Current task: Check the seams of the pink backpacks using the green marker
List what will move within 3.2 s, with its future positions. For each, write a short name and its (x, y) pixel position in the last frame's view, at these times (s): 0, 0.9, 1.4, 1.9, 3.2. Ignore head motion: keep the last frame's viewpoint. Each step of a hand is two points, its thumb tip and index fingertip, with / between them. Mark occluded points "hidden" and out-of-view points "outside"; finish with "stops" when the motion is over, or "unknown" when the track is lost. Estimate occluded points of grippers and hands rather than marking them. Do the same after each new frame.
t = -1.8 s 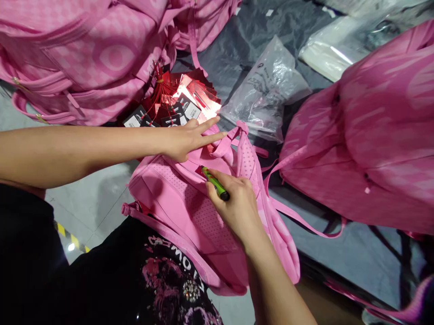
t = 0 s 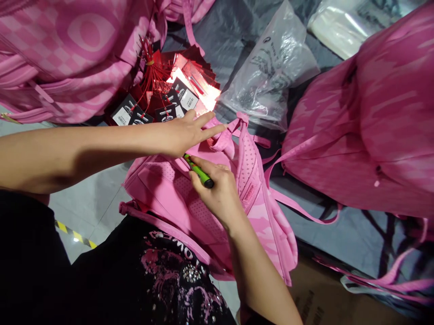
green marker: (199, 172) (208, 171) (255, 143) (281, 128) (217, 174)
pink backpack: (210, 199) (203, 201) (203, 191) (200, 188) (195, 212)
left hand: (182, 148)/(225, 126) (181, 139)/(223, 125) (178, 143)/(224, 126) (182, 142)/(225, 126) (166, 166)/(161, 131)
right hand: (190, 171)/(184, 156) (212, 171)/(201, 158) (261, 113)/(264, 95) (249, 119)/(252, 119) (210, 167)/(204, 167)

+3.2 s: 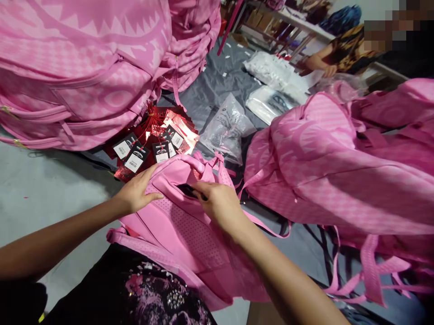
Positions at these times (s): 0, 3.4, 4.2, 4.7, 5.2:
green marker: (203, 196) hidden hidden (229, 231) hidden
pink backpack: (186, 230) outside (334, 185) stops
pink backpack: (81, 50) (81, 50) outside (138, 136) (196, 214)
left hand: (163, 190)/(160, 161) outside (113, 59)/(102, 53) unknown

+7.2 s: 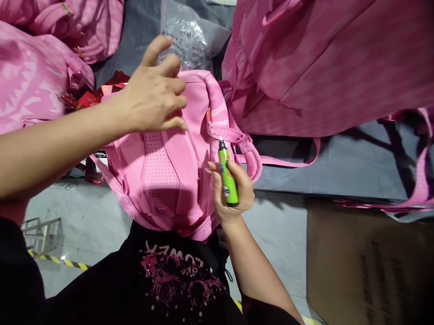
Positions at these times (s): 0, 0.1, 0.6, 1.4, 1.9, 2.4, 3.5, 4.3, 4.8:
green marker: (227, 174) (240, 182) (228, 181) (220, 174) (228, 181) (240, 276) (199, 199) (199, 189) (188, 185)
pink backpack: (175, 153) (169, 153) (160, 149) (152, 143) (155, 151) (105, 262) (161, 232) (160, 208) (158, 205)
left hand: (191, 131)/(183, 119) (192, 150)/(187, 134) (188, 160)/(188, 167) (193, 158)/(188, 167) (185, 158)/(184, 151) (175, 255)/(143, 228) (170, 168)/(195, 132) (176, 160)/(195, 122) (181, 164)/(199, 124)
right hand: (213, 176)/(230, 164) (219, 177)/(235, 166) (212, 169)/(213, 168) (202, 166)/(204, 167) (206, 172)/(208, 171) (192, 246)/(194, 236) (187, 198)/(185, 187) (192, 189)/(182, 179) (185, 188)/(175, 182)

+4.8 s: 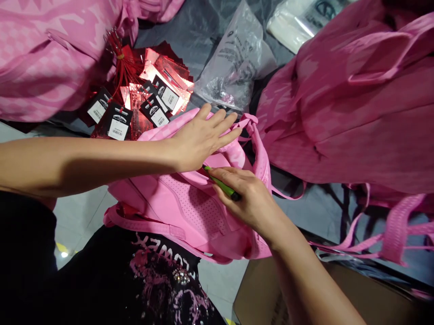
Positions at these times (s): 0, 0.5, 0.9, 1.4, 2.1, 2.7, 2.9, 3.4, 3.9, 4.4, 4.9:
green marker: (221, 182) (227, 185) (224, 185) (217, 185) (205, 177) (198, 172) (195, 171) (199, 174) (197, 175) (412, 168) (307, 162)
pink backpack: (193, 191) (192, 190) (195, 193) (195, 205) (202, 207) (195, 199) (193, 198) (190, 200) (189, 201) (184, 204) (175, 190)
left hand: (213, 160)/(250, 131) (211, 155)/(249, 131) (209, 157)/(250, 131) (181, 157)/(234, 117) (174, 144)/(223, 118) (173, 140)/(224, 117) (173, 140)/(224, 117) (177, 137)/(225, 117) (175, 137)/(225, 117) (157, 142)/(197, 125) (153, 146)/(192, 122)
right hand: (217, 185)/(206, 176) (217, 184)/(206, 175) (218, 186)/(205, 177) (209, 187)/(199, 173) (196, 176)/(189, 162) (191, 170)/(187, 161) (190, 170)/(184, 161) (190, 169)/(186, 160) (188, 171)/(185, 157) (346, 124)/(340, 101) (219, 106)/(226, 105)

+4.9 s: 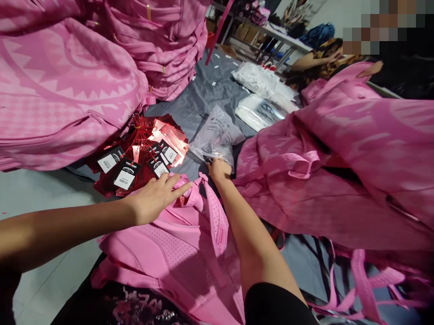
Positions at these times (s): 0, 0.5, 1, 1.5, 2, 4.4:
green marker: (278, 238) (242, 228) (217, 220) (205, 268) (206, 236) hidden
pink backpack: (176, 248) (178, 253) (174, 263) (159, 273) (160, 265) hidden
small black card: hidden hidden (189, 208) (172, 244) (183, 216) hidden
left hand: (156, 199)/(191, 183) (160, 197)/(193, 183) (157, 196)/(191, 182) (175, 237)/(180, 219) (152, 218)/(148, 187) unknown
right hand: (208, 163)/(213, 162) (209, 173)/(208, 173) (200, 210)/(197, 207) (197, 245)/(178, 245) (196, 224)/(188, 222) unknown

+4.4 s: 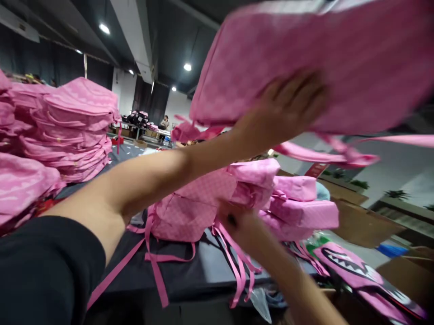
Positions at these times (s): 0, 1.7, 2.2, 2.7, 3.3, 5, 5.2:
green marker: (232, 219) (84, 234) (84, 248) (87, 267) (93, 302) (140, 268) (143, 267)
pink backpack: (305, 72) hidden (161, 155) (161, 155) (161, 155) hidden hidden
pink backpack: hidden outside outside outside (61, 270) (87, 250) (94, 251)
left hand: (316, 105)/(317, 96) outside unknown
right hand: (219, 215)/(214, 204) (52, 232)/(55, 216) (65, 222)/(71, 217) unknown

